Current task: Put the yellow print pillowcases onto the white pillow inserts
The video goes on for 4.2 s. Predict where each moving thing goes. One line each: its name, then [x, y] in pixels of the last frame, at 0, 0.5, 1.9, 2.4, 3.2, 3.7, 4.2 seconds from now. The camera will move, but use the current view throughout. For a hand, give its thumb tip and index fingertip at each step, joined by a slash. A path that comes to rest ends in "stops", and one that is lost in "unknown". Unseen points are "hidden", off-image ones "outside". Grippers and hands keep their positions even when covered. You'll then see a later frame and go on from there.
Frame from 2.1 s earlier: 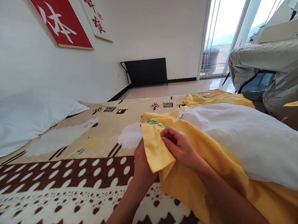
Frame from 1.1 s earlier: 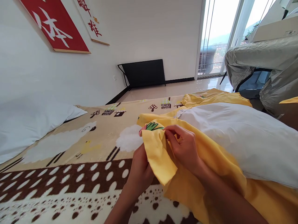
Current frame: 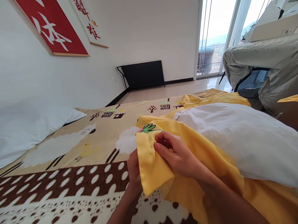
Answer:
right hand: [154, 146]/[157, 149] [156, 149]/[162, 153] [154, 148]/[156, 149] [156, 145]/[158, 143] [156, 140]/[160, 140] [151, 152]/[152, 152] [146, 156]/[150, 157]

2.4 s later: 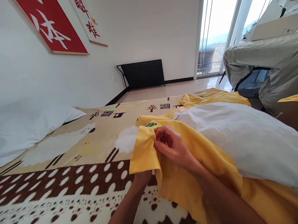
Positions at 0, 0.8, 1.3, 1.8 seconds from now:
left hand: [144, 148]/[146, 145] [152, 144]/[150, 136] [152, 153]/[149, 149] [145, 154]/[144, 145]
right hand: [155, 144]/[157, 143] [155, 139]/[159, 139] [150, 151]/[151, 151] [145, 155]/[149, 156]

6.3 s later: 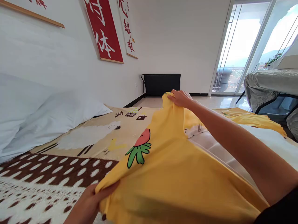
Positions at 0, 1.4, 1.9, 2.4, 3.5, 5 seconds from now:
yellow pillowcase with carrot print: [177, 171] [194, 175] [182, 174] [183, 183] [181, 181] [189, 185]
left hand: [124, 177]/[123, 180] [124, 158]/[123, 157] [121, 161]/[121, 155] [98, 176]/[108, 167] [169, 187]/[160, 177] unknown
right hand: [168, 97]/[173, 99] [255, 180]/[242, 184] [247, 199]/[243, 206] [246, 210]/[238, 208] outside/[228, 211] [221, 161]/[218, 157]

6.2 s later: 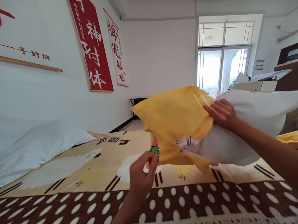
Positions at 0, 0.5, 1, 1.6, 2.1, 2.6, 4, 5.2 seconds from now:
yellow pillowcase with carrot print: [175, 121] [180, 153] [182, 154] [180, 160] [179, 156] [198, 152] [195, 152] [198, 150]
white pillow insert: [235, 131] [227, 148] [226, 149] [212, 147] [206, 141] [199, 127] [204, 136] [208, 135]
left hand: [156, 157]/[157, 164] [152, 151]/[156, 148] [164, 159]/[165, 147] [158, 155]/[156, 156] [157, 154]/[159, 158] [158, 161]/[158, 162] [162, 160]/[165, 161] [161, 156]/[161, 161]
right hand: [206, 109]/[204, 111] [210, 138]/[207, 139] [208, 143]/[199, 138] [161, 143]/[164, 143] [182, 137]/[181, 141] [171, 170]/[168, 150] [173, 155]/[170, 154] [170, 160]/[170, 162]

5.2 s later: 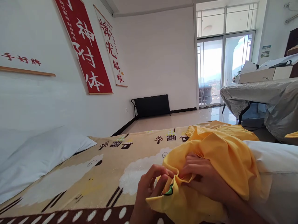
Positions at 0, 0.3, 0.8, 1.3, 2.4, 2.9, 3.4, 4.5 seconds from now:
yellow pillowcase with carrot print: [217, 165] [217, 168] [218, 167] [216, 171] [197, 189] [204, 188] [205, 191] [206, 195]
white pillow insert: [275, 180] [276, 182] [277, 180] [284, 188] [284, 212] [296, 219] outside outside
left hand: [167, 175]/[168, 179] [179, 197]/[173, 164] [182, 178]/[175, 176] [168, 177]/[163, 170] [151, 169]/[153, 163] [164, 178]/[171, 173] [168, 181]/[170, 185] [172, 176]/[173, 170]
right hand: [180, 181]/[180, 183] [183, 165]/[184, 167] [181, 172]/[180, 174] [182, 165]/[182, 165] [158, 168]/[160, 162] [173, 154]/[171, 157] [174, 158]/[177, 157] [164, 166]/[173, 172]

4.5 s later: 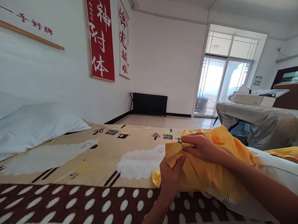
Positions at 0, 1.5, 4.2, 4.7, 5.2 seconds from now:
yellow pillowcase with carrot print: [212, 169] [203, 169] [177, 165] [183, 159] [192, 152]
white pillow insert: [265, 180] [266, 185] [275, 163] [253, 156] [228, 149]
left hand: [185, 156]/[182, 155] [164, 147]/[161, 152] unknown
right hand: [181, 147]/[188, 152] [189, 150]/[193, 148] [239, 136]/[230, 133] [195, 162]/[185, 150] [184, 162]/[182, 163]

